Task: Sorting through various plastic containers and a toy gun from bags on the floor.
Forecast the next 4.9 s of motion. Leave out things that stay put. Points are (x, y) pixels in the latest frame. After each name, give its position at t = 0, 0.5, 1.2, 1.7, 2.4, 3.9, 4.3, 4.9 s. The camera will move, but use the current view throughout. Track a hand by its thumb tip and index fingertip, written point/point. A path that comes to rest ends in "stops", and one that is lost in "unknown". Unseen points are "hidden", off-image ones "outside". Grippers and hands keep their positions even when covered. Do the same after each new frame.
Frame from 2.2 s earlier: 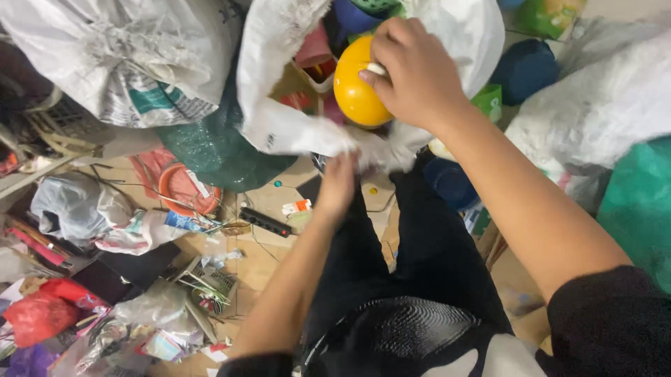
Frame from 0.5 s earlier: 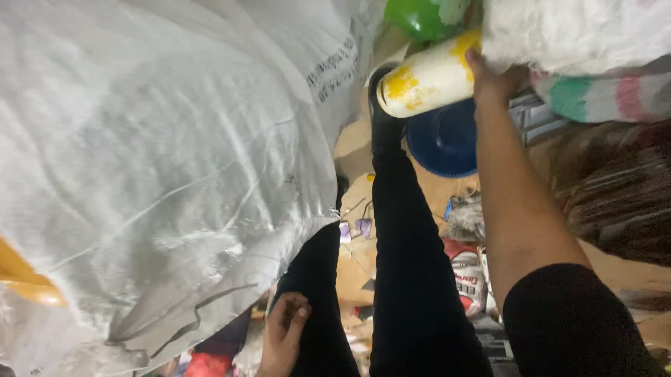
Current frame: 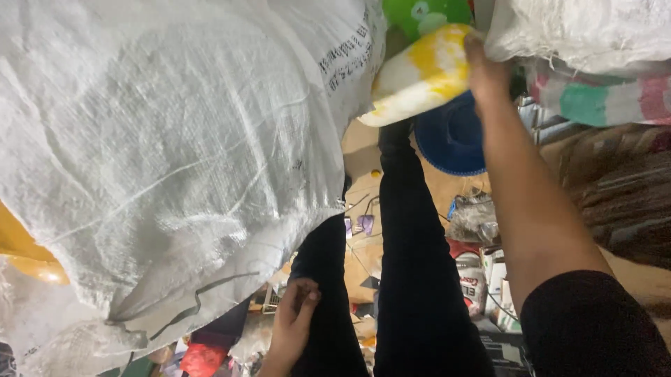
long yellow and white plastic container: (419, 78) (412, 122) outside hidden hidden hidden hidden outside
white woven sack with frayed rim: (178, 157) (178, 157) (178, 157) (178, 157) (178, 157) (174, 151) (202, 89) (194, 101)
left hand: (314, 295)/(315, 289) (309, 307)/(312, 300) outside outside outside outside (24, 308)/outside outside
right hand: (459, 52)/(472, 49) (467, 121)/(474, 114) unknown

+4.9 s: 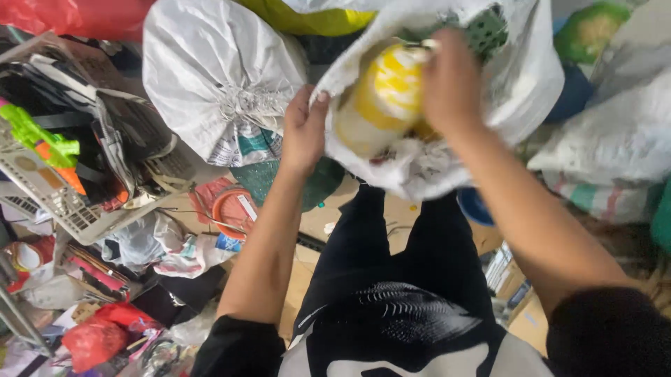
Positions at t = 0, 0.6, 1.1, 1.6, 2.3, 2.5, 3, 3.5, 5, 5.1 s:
long yellow and white plastic container: (384, 98) (375, 75) (369, 57) (369, 57) (369, 57) (369, 57) (369, 57) (369, 57) (369, 57) hidden
green plastic cup with cartoon print: (518, 132) (518, 132) (518, 132) (518, 132) (521, 124) (530, 156) (572, 175) (553, 147) (402, 119) (382, 137)
white woven sack with frayed rim: (440, 99) (413, 103) (368, 90) (375, 88) (375, 88) (375, 88) (375, 88) (375, 88) (400, 124) (407, 122)
left hand: (324, 98)/(325, 92) (298, 93)/(299, 93) (318, 56)/(288, 33) (497, 209)/(500, 199) (472, 207)/(474, 199) (518, 197)/(512, 171) (557, 191)/(558, 144) (436, 167)/(445, 121) (366, 206)/(363, 201) (368, 203)/(365, 198)
right hand: (448, 44)/(452, 28) (351, 105)/(352, 77) (434, 122)/(439, 110) (482, 176)/(490, 170) (502, 141)/(542, 129) (522, 172)/(537, 150) (548, 191)/(613, 153) (515, 195)/(540, 158) (435, 161)/(432, 81) (421, 169)/(402, 106)

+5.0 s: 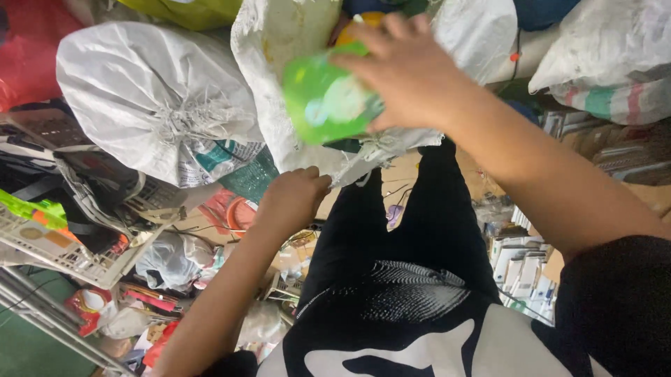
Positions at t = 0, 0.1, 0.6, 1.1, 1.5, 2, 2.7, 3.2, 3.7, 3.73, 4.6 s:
green plastic cup with cartoon print: (332, 96) (322, 120) (338, 114) hidden hidden hidden (329, 101) (329, 101) hidden hidden hidden
green bucket with handle and yellow label: hidden hidden hidden outside outside outside outside outside (373, 77) (372, 76) (299, 70)
white woven sack with frayed rim: (367, 89) (373, 85) (356, 61) (350, 76) (350, 76) (350, 76) (350, 76) (362, 32) outside outside outside
left hand: (328, 195)/(325, 190) (328, 192)/(324, 188) (305, 160)/(305, 152) (444, 55)/(447, 16) (474, 57)/(474, 7) (480, 53)/(482, 6) (431, 68)/(412, 29) (409, 169)/(392, 141) (297, 135)/(251, 131) (291, 133)/(240, 125) (257, 120)/(252, 111)
right hand: (378, 132)/(342, 49) (369, 143)/(325, 84) (365, 135)/(350, 120) (535, 19)/(535, 16) outside outside outside outside (420, 83)/(414, 42) (417, 84)/(410, 42) (310, 137)/(279, 75)

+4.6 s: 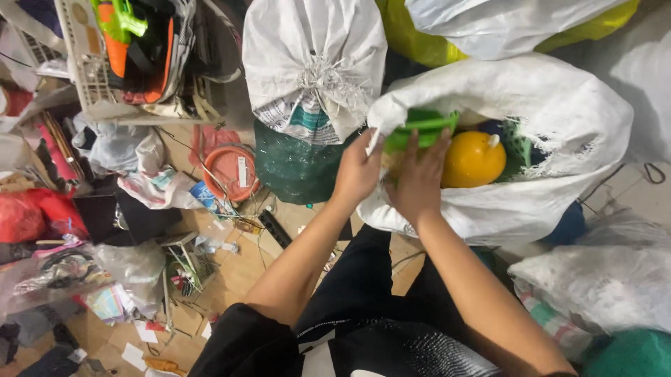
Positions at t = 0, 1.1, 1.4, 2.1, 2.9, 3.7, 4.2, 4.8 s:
dark blue scalloped bowl: (566, 223) (566, 223) (566, 223) (562, 209) (646, 242) (579, 191) (448, 149) (481, 152)
white woven sack with frayed rim: (498, 147) (400, 137) (400, 137) (400, 137) (400, 137) (451, 150) (453, 158) (479, 155)
left hand: (380, 140)/(376, 130) (525, 229)/(543, 196) (599, 282)/(605, 272) (554, 207)/(545, 190) (624, 192)/(593, 188) (374, 169)/(332, 151) (344, 187)/(343, 187) (480, 175)/(484, 137)
right hand: (384, 179)/(417, 129) (558, 235)/(582, 222) (548, 237)/(558, 233) (564, 222)/(559, 238) outside/(660, 257) (552, 240)/(602, 196) (415, 216)/(413, 172) (504, 228)/(509, 207)

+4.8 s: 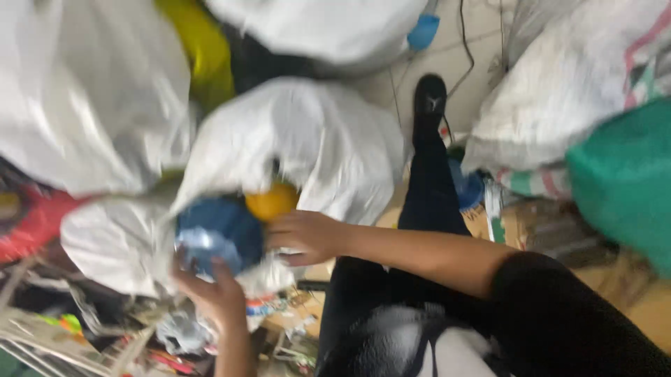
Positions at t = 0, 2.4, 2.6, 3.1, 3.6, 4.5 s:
small light blue cup: (423, 32) (362, 152) (309, 214) (252, 258) hidden hidden
white woven sack with frayed rim: (294, 168) (294, 168) (294, 168) (284, 200) (287, 190) (304, 176)
left hand: (223, 256)/(187, 247) (297, 238)/(276, 201) (306, 252)/(294, 219) (312, 287)/(309, 256) (291, 263)/(289, 243) (280, 255)/(277, 235)
right hand: (287, 255)/(274, 240) (396, 150)/(359, 141) (329, 207)/(301, 201) (256, 283)/(253, 250) (364, 300)/(362, 279) (461, 321)/(463, 311)

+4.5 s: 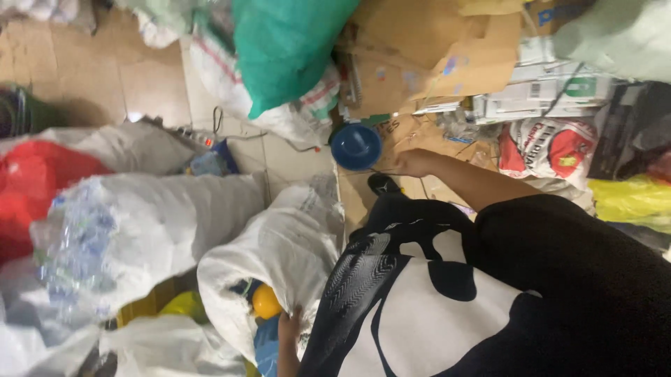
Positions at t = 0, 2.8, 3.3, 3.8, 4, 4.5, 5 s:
white woven sack with frayed rim: (273, 267) hidden hidden hidden (288, 244) (279, 254) (272, 251)
right hand: (396, 174)/(398, 168) (487, 282)/(494, 285) (484, 229)/(483, 221) (540, 251)/(544, 248) (524, 265)/(525, 260) (497, 254)/(498, 246) (487, 258)/(488, 250)

